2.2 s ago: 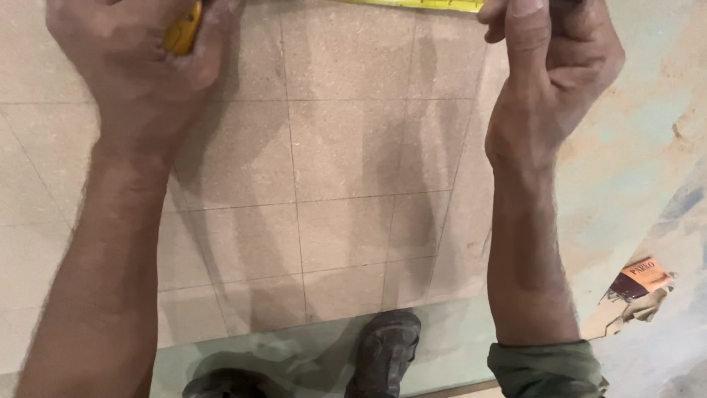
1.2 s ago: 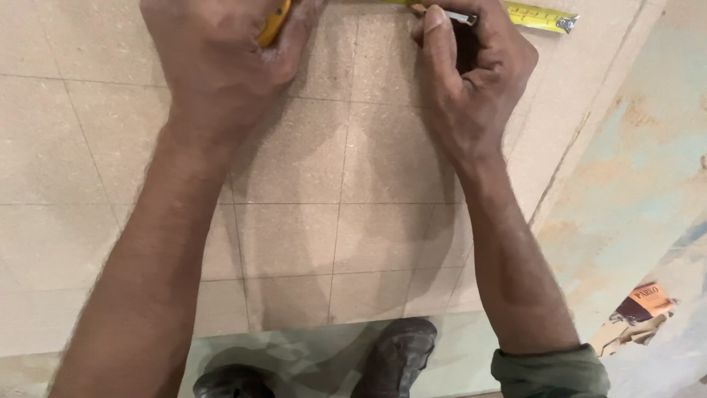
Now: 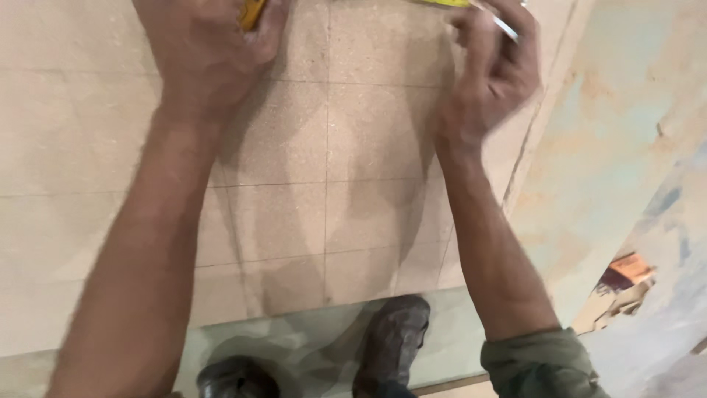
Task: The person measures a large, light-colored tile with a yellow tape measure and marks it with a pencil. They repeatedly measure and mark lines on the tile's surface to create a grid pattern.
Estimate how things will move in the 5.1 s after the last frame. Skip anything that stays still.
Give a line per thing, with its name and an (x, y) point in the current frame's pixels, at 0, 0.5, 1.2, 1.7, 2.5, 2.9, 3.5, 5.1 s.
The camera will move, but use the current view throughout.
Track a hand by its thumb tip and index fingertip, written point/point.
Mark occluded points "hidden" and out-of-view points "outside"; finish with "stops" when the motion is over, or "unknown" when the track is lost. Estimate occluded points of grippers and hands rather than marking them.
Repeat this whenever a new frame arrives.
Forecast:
yellow tape measure: (252, 13) (153, 48) outside outside outside outside outside outside
short dark pencil: (497, 22) (527, 294) (503, 191) (471, 49) outside outside outside outside
left hand: outside/(264, 8) outside (45, 84)/(27, 79) outside outside outside outside outside
right hand: (490, 25)/(485, 13) (527, 289)/(526, 278) (534, 394)/(530, 387) (451, 43)/(444, 28) outside outside outside outside

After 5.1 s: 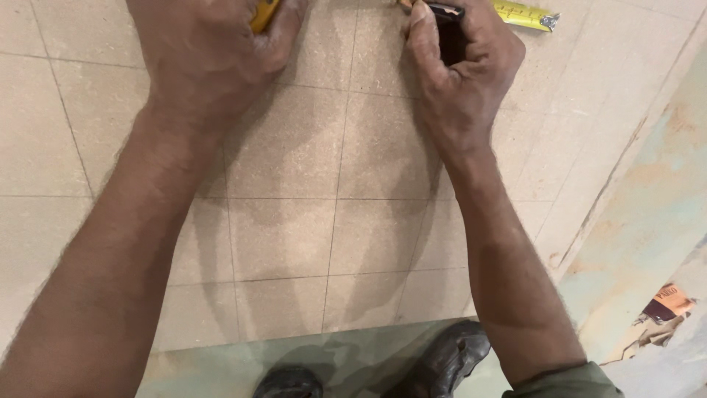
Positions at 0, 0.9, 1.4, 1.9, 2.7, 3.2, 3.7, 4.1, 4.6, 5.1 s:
yellow tape measure: (264, 14) (269, 248) (271, 335) (271, 331) (263, 337) (263, 335) (267, 340) (270, 345) stops
short dark pencil: (435, 8) (549, 208) (488, 262) (449, 297) (440, 298) (440, 296) (449, 323) (371, 320) stops
right hand: (425, 7)/(419, 11) (544, 211)/(544, 208) outside (429, 307)/(447, 298) (416, 295)/(427, 291) (414, 294)/(426, 290) (430, 318)/(430, 309) (363, 317)/(360, 309) stops

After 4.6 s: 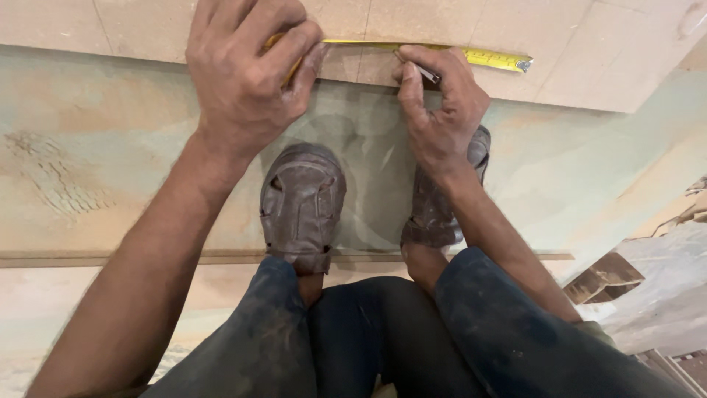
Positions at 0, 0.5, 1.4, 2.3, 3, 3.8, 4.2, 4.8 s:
yellow tape measure: (289, 66) (288, 69) (177, 56) (180, 37) (168, 46) stops
short dark pencil: (420, 67) (420, 69) (453, 67) (404, 152) (436, 45) (413, 65) (327, 54) (324, 52)
left hand: (302, 51)/(307, 47) (300, 52)/(306, 48) (219, 46)/(207, 40) (202, 20)/(189, 19) (196, 29)/(186, 26) (193, 27)/(183, 25) stops
right hand: (410, 64)/(408, 51) (409, 65)/(404, 52) (430, 68)/(446, 40) (392, 133)/(404, 123) (405, 37)/(423, 21) (397, 58)/(396, 36) (320, 53)/(311, 33) (313, 47)/(305, 30)

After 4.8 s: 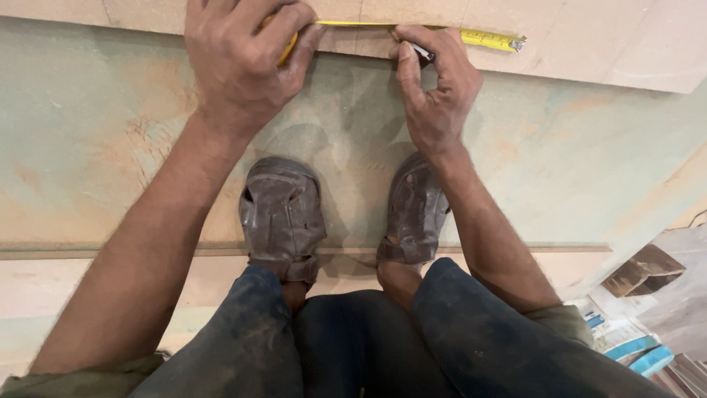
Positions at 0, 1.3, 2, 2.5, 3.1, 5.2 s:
yellow tape measure: (287, 48) (187, 25) (165, 34) (160, 35) (159, 31) hidden
short dark pencil: (416, 48) (461, 35) (435, 37) (438, 44) (436, 41) (315, 32)
left hand: (304, 31)/(300, 29) (225, 24)/(214, 20) (188, 30)/(179, 18) (185, 29)/(170, 27) (187, 25)/(173, 22) unknown
right hand: (405, 44)/(402, 28) (437, 39)/(451, 14) (406, 28)/(418, 16) (406, 32)/(414, 24) (399, 34)/(410, 23) (307, 29)/(297, 14)

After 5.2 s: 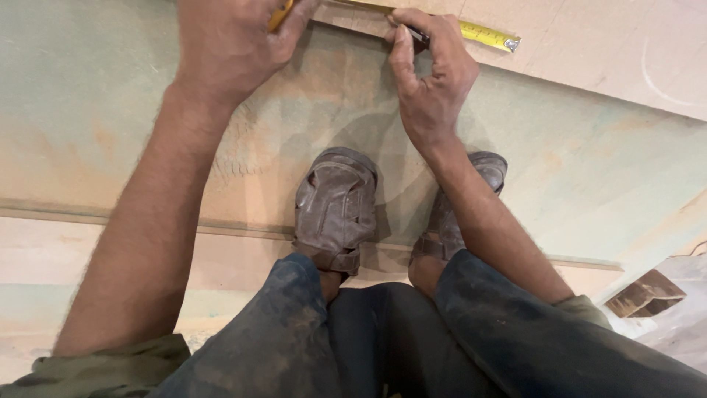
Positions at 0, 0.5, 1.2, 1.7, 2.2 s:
short dark pencil: (411, 32) (413, 32) outside hidden hidden
right hand: (402, 29)/(400, 13) (417, 30)/(414, 13) outside unknown

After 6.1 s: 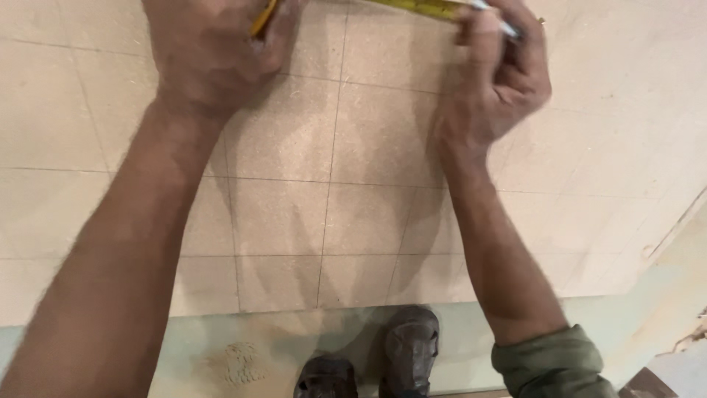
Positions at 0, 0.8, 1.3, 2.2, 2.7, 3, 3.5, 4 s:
yellow tape measure: (263, 19) (157, 4) (144, 13) (122, 30) (128, 30) (133, 32) (145, 30) (150, 28)
short dark pencil: (497, 21) (508, 191) (484, 86) (449, 44) (427, 51) (412, 56) (320, 22) (323, 21)
right hand: (482, 21)/(481, 6) (498, 168)/(502, 159) (458, 97)/(475, 72) (401, 24)/(413, 16) (483, 18)/outside (418, 54)/(409, 42) (308, 18)/(304, 4) (312, 18)/(306, 6)

